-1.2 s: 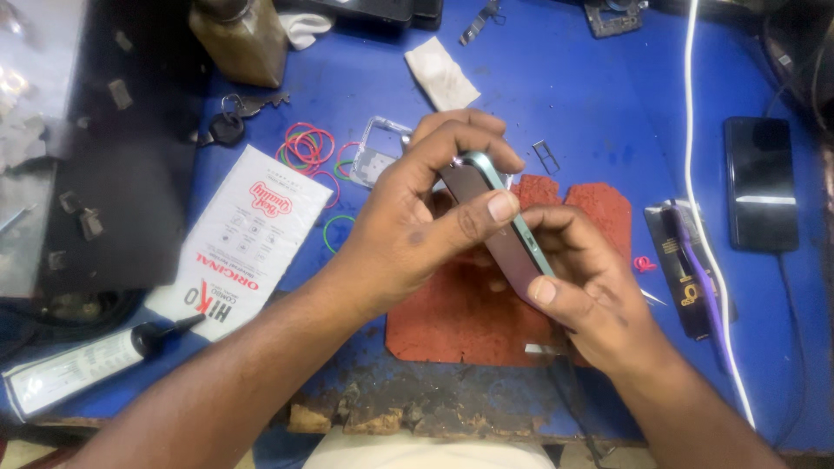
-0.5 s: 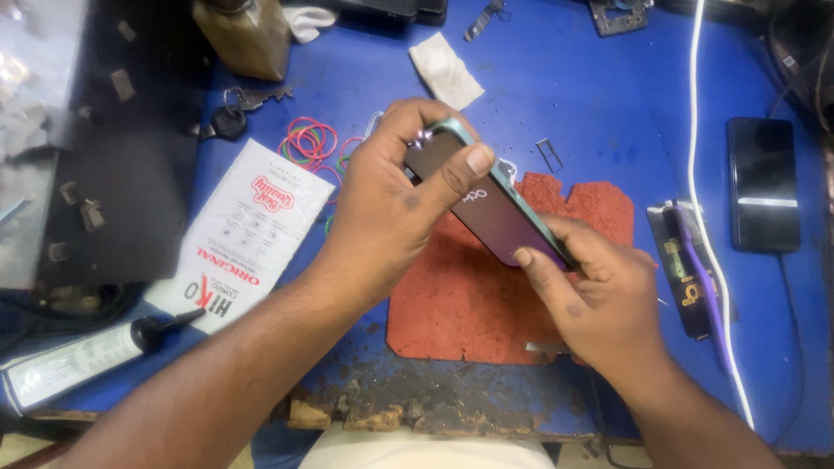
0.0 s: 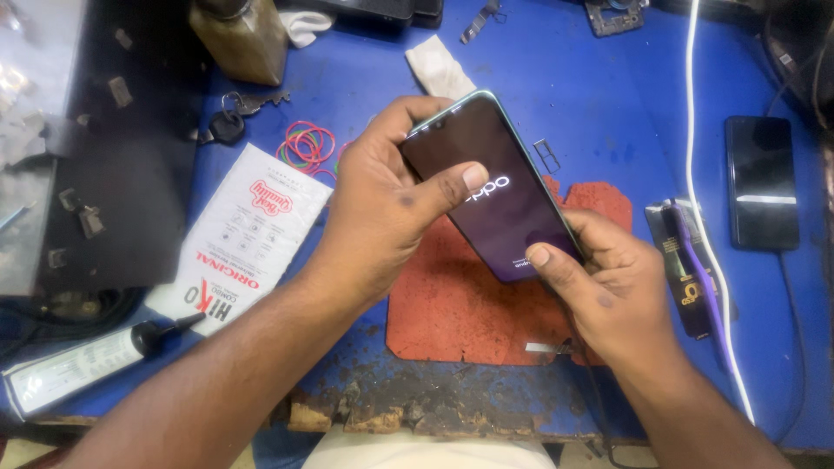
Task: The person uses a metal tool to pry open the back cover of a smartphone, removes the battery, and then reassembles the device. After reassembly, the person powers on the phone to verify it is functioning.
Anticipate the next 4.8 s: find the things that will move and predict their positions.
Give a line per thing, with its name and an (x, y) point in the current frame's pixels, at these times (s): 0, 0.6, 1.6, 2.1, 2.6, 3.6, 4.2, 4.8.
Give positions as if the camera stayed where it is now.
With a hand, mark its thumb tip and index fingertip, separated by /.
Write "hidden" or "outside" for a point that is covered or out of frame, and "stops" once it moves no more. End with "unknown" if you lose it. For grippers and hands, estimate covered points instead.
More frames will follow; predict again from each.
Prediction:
teal-edged Oppo smartphone: (494, 186) (502, 216) (525, 281) (522, 282) (522, 283) (513, 287) (506, 288) (490, 282)
left hand: (483, 170)/(468, 120) (492, 207)/(484, 170) (493, 282)/(483, 271) (490, 285)/(481, 274) (492, 286)/(482, 275) (480, 293)/(477, 268) (480, 298)/(482, 270) (471, 287)/(494, 265)
right hand: (537, 252)/(528, 224) (546, 266)/(547, 238) (621, 295)/(632, 256) (609, 292)/(622, 276) (609, 302)/(621, 277) (516, 288)/(531, 261) (478, 284)/(509, 260) (455, 277)/(469, 250)

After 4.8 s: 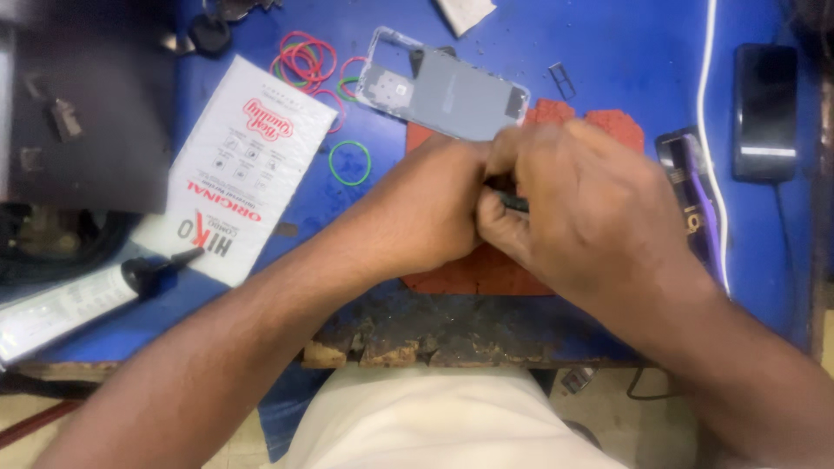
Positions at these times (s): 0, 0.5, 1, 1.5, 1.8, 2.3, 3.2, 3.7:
teal-edged Oppo smartphone: (521, 205) (547, 212) (542, 213) (539, 213) (539, 218) (536, 218) (554, 208) (562, 216)
left hand: (492, 213)/(517, 189) (496, 225)/(501, 200) (497, 225)/(500, 197) (503, 188)/(497, 182) (507, 193)/(496, 190) (511, 189)/(492, 184) (511, 207)/(502, 199) (518, 212)/(518, 194)
right hand: (488, 198)/(513, 164) (554, 213)/(582, 189) (539, 207)/(582, 209) (537, 208)/(579, 210) (543, 202)/(581, 206) (551, 193)/(604, 186) (551, 222)/(592, 235) (618, 219)/(644, 213)

